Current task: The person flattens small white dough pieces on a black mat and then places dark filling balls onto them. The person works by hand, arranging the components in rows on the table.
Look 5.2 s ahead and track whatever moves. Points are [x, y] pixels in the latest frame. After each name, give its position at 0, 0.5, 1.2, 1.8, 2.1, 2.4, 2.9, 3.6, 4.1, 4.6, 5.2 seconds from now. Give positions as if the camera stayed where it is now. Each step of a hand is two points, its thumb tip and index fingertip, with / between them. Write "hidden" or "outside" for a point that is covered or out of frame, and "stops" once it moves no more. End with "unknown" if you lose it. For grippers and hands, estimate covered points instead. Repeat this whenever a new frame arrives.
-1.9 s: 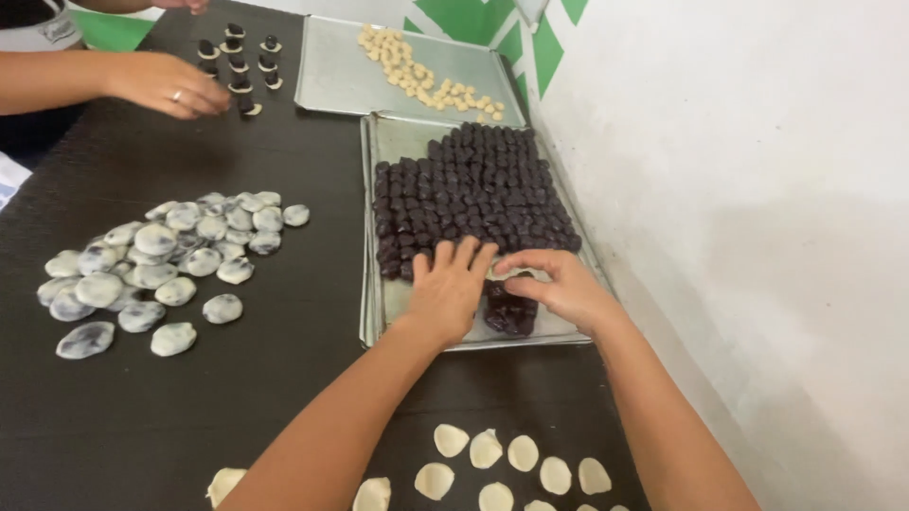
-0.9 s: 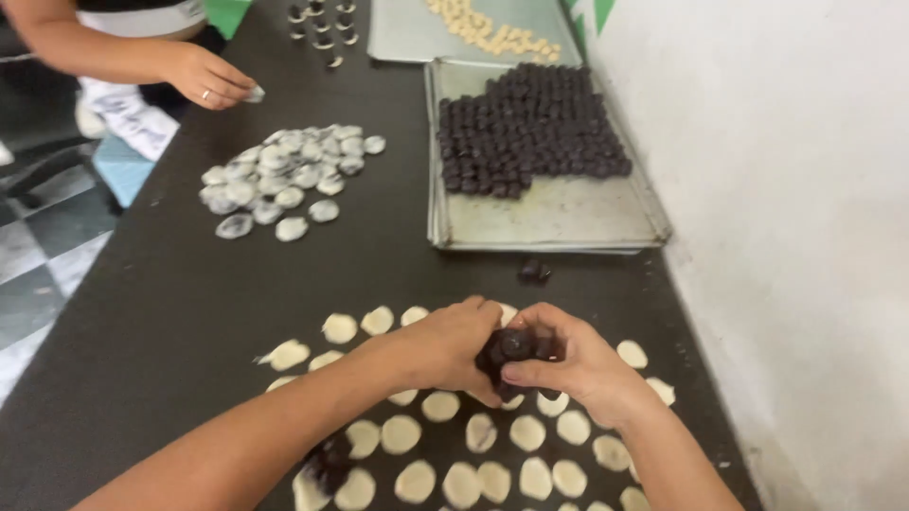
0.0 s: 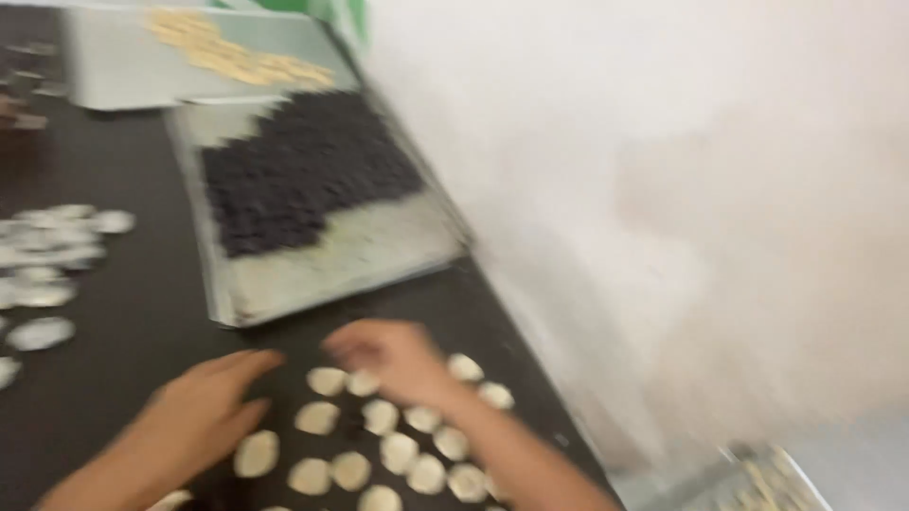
bunch of dark filling balls: [386, 179] [386, 179] [386, 179] [372, 191] [367, 201] [354, 213] [344, 221] [354, 234] [362, 291] [359, 468] hidden
metal tray of dark filling balls: [315, 199] [309, 186] [310, 186] [303, 186] [299, 189] [301, 186] stops
left hand: [251, 407]/[269, 360] [216, 261]/[219, 217] [232, 302]/[205, 264] [228, 300]/[205, 276] [229, 302]/[206, 279] [229, 302]/[204, 277] [225, 299]/[203, 274] [329, 277]/[314, 196] [336, 357]/[332, 275] outside/[330, 470] [227, 255]/[184, 215]
right hand: [341, 352]/[325, 344] [422, 184]/[414, 153] [369, 159]/[396, 164] [339, 146]/[359, 170] [329, 149]/[349, 168] [306, 157]/[336, 165] [268, 163]/[305, 170] [319, 233]/[329, 192] [318, 326]/[311, 287] [353, 492]/[322, 477] [318, 209]/[309, 186]

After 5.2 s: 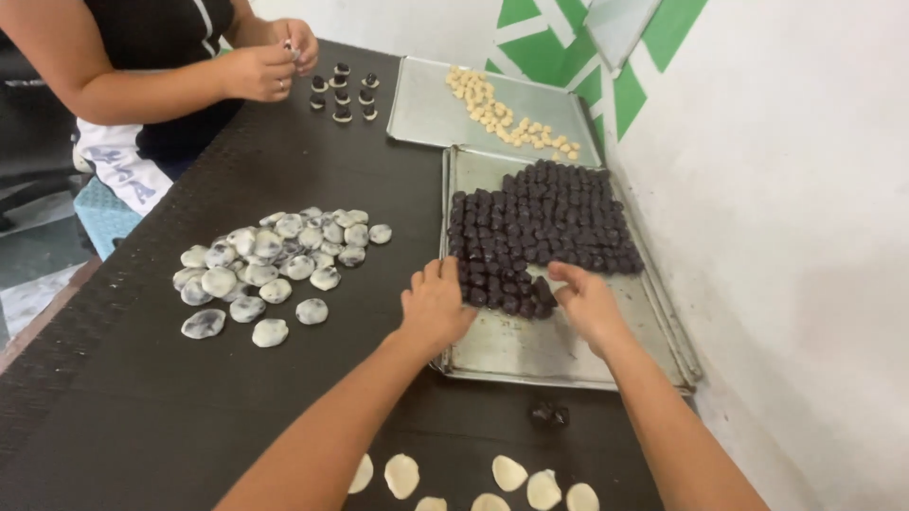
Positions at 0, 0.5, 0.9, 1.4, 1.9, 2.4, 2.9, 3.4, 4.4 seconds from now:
bunch of dark filling balls: [507, 288] [498, 289] [495, 290] [493, 294] [489, 299] [487, 301] [603, 408] outside outside
left hand: [471, 315]/[451, 264] [471, 308]/[455, 263] [460, 312]/[457, 264] [461, 315]/[468, 273] [460, 316]/[470, 262] [466, 333]/[471, 280] [607, 416]/[577, 371] outside outside
right hand: [560, 298]/[556, 270] [511, 291]/[531, 270] [504, 296]/[518, 272] [490, 303]/[496, 270] [494, 322]/[492, 271] [488, 336]/[488, 286] [593, 429]/[591, 382] outside [538, 427]/[541, 417]

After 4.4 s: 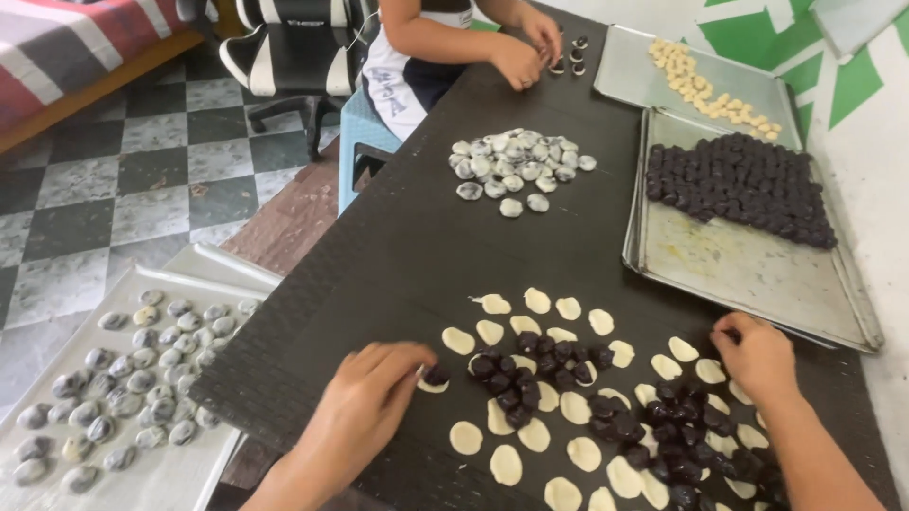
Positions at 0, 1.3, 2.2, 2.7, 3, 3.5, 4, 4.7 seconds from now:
left hand: [412, 375]/[428, 368] [491, 339]/[494, 342] [487, 324]/[494, 321] [465, 356]/[466, 356] [452, 339]/[451, 337] [458, 387]/[485, 383] [472, 388]/[499, 382] [490, 408]/[495, 418]
right hand: [715, 334]/[717, 330] [531, 333]/[529, 315] [497, 371]/[499, 361] [513, 361]/[511, 357] [513, 372]/[512, 366] [511, 427]/[516, 408] [516, 424]/[526, 412] [516, 473]/[513, 473]

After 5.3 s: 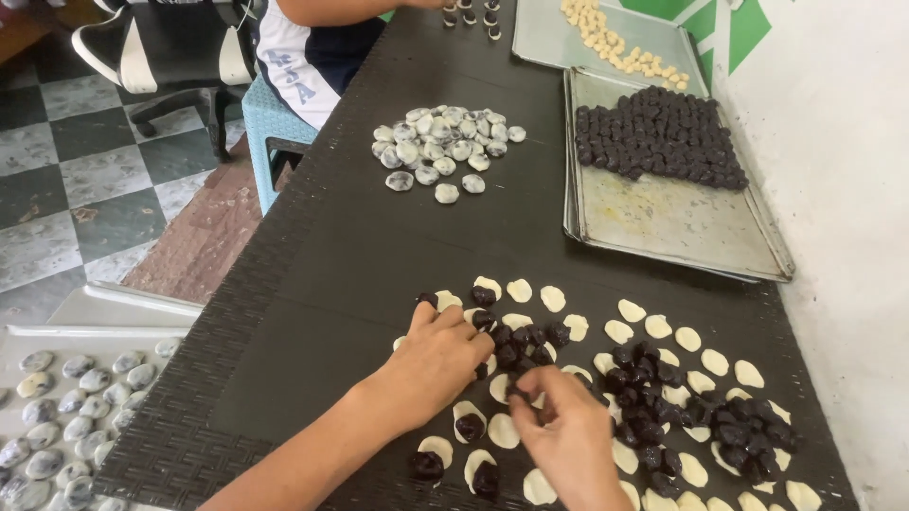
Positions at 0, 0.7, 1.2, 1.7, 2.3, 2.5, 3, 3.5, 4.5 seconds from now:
dark filling ball: hidden hidden [560, 295] [530, 296] [557, 294] stops
left hand: [456, 363]/[468, 365] [472, 337]/[495, 332] [517, 287]/[522, 272] [512, 281]/[511, 270] [511, 324]/[517, 311] [527, 341]/[518, 339] [551, 365]/[538, 340] [541, 345]/[545, 346] [514, 389]/[508, 391]
right hand: [514, 402]/[515, 394] [531, 348]/[529, 331] [561, 298]/[564, 289] [533, 304]/[538, 294] [535, 337]/[542, 329] [550, 327]/[547, 320] [597, 321]/[594, 319] [575, 330]/[574, 323] [556, 435]/[551, 408]

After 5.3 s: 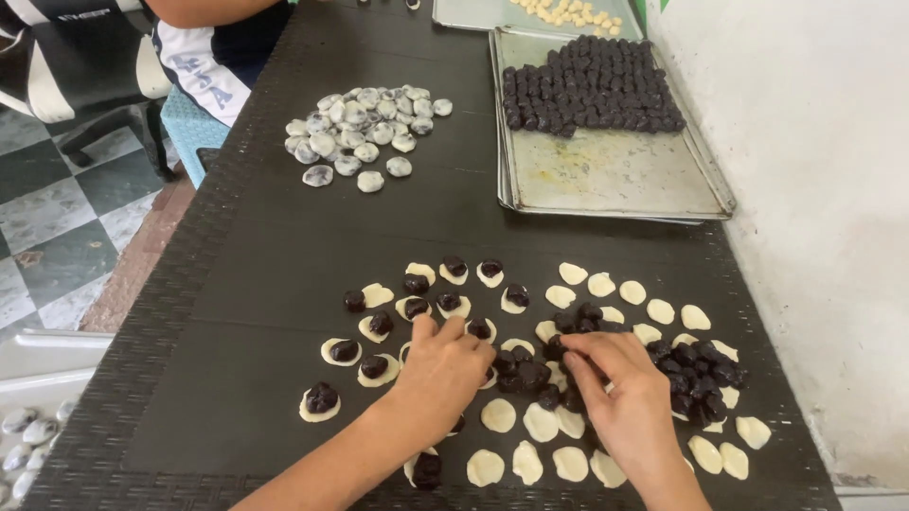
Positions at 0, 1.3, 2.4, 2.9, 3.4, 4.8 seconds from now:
left hand: [429, 386]/[463, 381] [491, 407]/[499, 403] [480, 366]/[507, 357] [516, 365]/[527, 371] [562, 442]/[563, 464] [588, 260]/[587, 255]
right hand: [566, 363]/[558, 345] [536, 481]/[533, 464] [546, 386]/[551, 373] [556, 419]/[551, 413] [661, 414]/[650, 394] [629, 272]/[626, 261]

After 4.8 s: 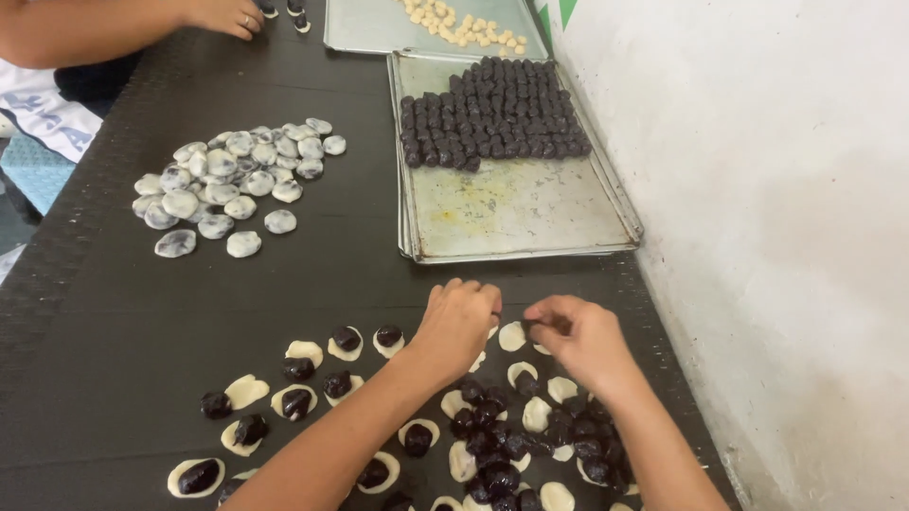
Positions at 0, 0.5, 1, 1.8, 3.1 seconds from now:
left hand: [491, 319]/[491, 313] [466, 379]/[480, 381] [457, 358]/[470, 366] [460, 433]/[465, 422] [606, 411]/[609, 395]
right hand: [532, 333]/[530, 319] [522, 396]/[524, 372] [522, 375]/[512, 364] [561, 342]/[558, 331] [634, 393]/[626, 377]

